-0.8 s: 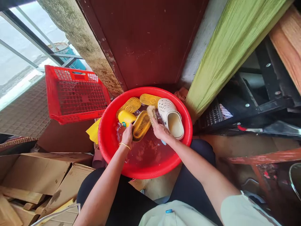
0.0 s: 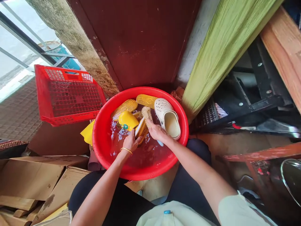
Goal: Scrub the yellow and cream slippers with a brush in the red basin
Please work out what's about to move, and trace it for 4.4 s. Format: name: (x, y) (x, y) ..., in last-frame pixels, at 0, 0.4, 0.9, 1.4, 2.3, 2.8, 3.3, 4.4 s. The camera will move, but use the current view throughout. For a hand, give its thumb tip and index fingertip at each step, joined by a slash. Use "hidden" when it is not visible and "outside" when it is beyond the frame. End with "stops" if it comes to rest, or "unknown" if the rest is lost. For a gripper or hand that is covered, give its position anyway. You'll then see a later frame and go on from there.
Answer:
scrub brush with blue handle: (148, 117) (150, 123) (141, 136) (147, 133) (144, 131) (133, 127) (137, 130) (154, 121)
yellow slipper with blue insole: (141, 129) (138, 131) (132, 136) (134, 154) stops
yellow slipper with green badge: (128, 120) (128, 120) (128, 120) (125, 129) (124, 126) (123, 124) (126, 128) (119, 127)
left hand: (141, 136)/(136, 130) (137, 139)/(133, 131) (133, 143)/(130, 141) (129, 135)/(125, 132) unknown
right hand: (151, 130)/(148, 120) (157, 137)/(152, 125) (153, 145)/(145, 136) (156, 142)/(148, 134) (153, 141)/(147, 130) (144, 142)/(137, 133) (145, 143)/(140, 135) (159, 130)/(156, 122)

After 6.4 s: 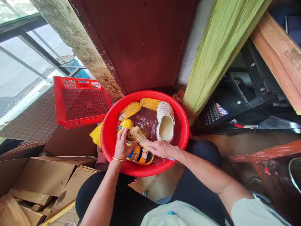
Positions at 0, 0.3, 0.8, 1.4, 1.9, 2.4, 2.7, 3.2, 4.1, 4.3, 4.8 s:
scrub brush with blue handle: (140, 138) (148, 132) (149, 123) (149, 125) (145, 123) (150, 117) (131, 136) (153, 116) (157, 126) (155, 122) (156, 122)
yellow slipper with blue insole: (135, 135) (138, 130) (135, 134) (135, 134) (131, 129) (129, 131) (130, 127) (132, 131) (141, 137) (143, 153) (143, 153)
left hand: (137, 142)/(129, 127) (137, 138)/(127, 126) (127, 132)/(127, 135) (133, 135)/(131, 135) (131, 134)/(129, 132) (126, 135)/(128, 135) (126, 135)/(128, 135) (128, 138)/(128, 135) (128, 139)/(126, 136) (127, 126)/(122, 121) (132, 119)/(124, 111)
right hand: (149, 150)/(143, 142) (152, 141)/(148, 133) (153, 136)/(150, 128) (156, 136)/(151, 129) (153, 135)/(148, 127) (155, 131)/(152, 122) (147, 142)/(138, 136) (157, 129)/(155, 120) (163, 134)/(159, 128) (162, 131)/(158, 125) (164, 131)/(158, 125)

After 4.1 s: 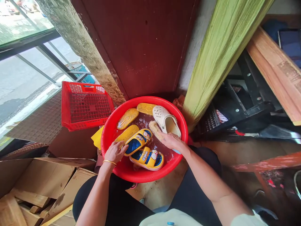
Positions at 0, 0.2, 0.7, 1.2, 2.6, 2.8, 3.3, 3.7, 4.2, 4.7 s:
scrub brush with blue handle: (156, 131) (154, 127) (155, 127) (154, 121) (138, 139) (153, 131) (150, 131) (150, 125) (142, 127) (149, 126)
yellow slipper with blue insole: (138, 142) (140, 158) stops
yellow slipper with teal insole: (127, 118) (127, 118) (132, 115) (139, 136) (136, 139) (136, 139) (135, 133) (129, 126) (131, 126) (133, 130)
left hand: (127, 144)/(125, 140) (126, 130)/(122, 125) (132, 123)/(124, 115) (143, 147)/(134, 132) (128, 150)/(128, 140) (128, 149)/(128, 139) (141, 142)/(130, 133) (135, 137)/(124, 124) (132, 137)/(128, 124) (127, 135)/(133, 130)
right hand: (162, 139)/(158, 133) (160, 136)/(156, 130) (162, 136)/(157, 130) (160, 135)/(156, 127) (150, 148)/(143, 140) (157, 141)/(152, 134) (157, 142)/(152, 135) (155, 136)/(152, 128) (151, 140)/(146, 132) (154, 137)/(149, 129)

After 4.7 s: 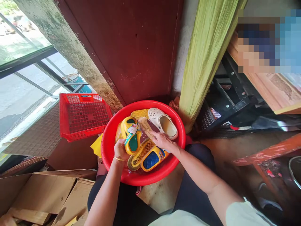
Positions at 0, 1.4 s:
scrub brush with blue handle: (147, 129) (138, 130)

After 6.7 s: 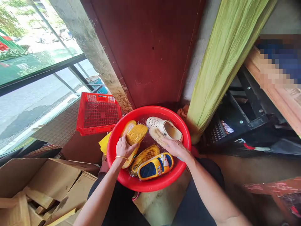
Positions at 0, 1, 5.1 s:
scrub brush with blue handle: (159, 137) (156, 133) (150, 126)
yellow slipper with teal insole: (136, 134) (141, 142) hidden
left hand: (137, 144)/(128, 135) (139, 153)/(133, 142) unknown
right hand: (164, 145)/(159, 139) (158, 146)/(154, 139) (156, 142)/(153, 135)

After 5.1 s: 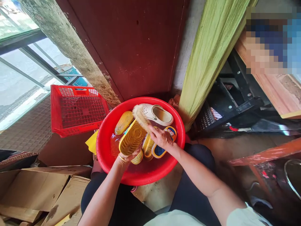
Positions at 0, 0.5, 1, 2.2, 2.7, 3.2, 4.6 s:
scrub brush with blue handle: (142, 119) (145, 117) (157, 113) (167, 117) (161, 127) (165, 128) (133, 137)
cream clog: (158, 114) (158, 114) (158, 114) (161, 118) (158, 116) (156, 116) (129, 146)
right hand: (151, 135)/(147, 128) (153, 131)/(149, 124) (159, 127)/(158, 119) (170, 127)/(166, 121) (165, 137)/(162, 136) (169, 139)/(165, 130) (147, 147)/(139, 140)

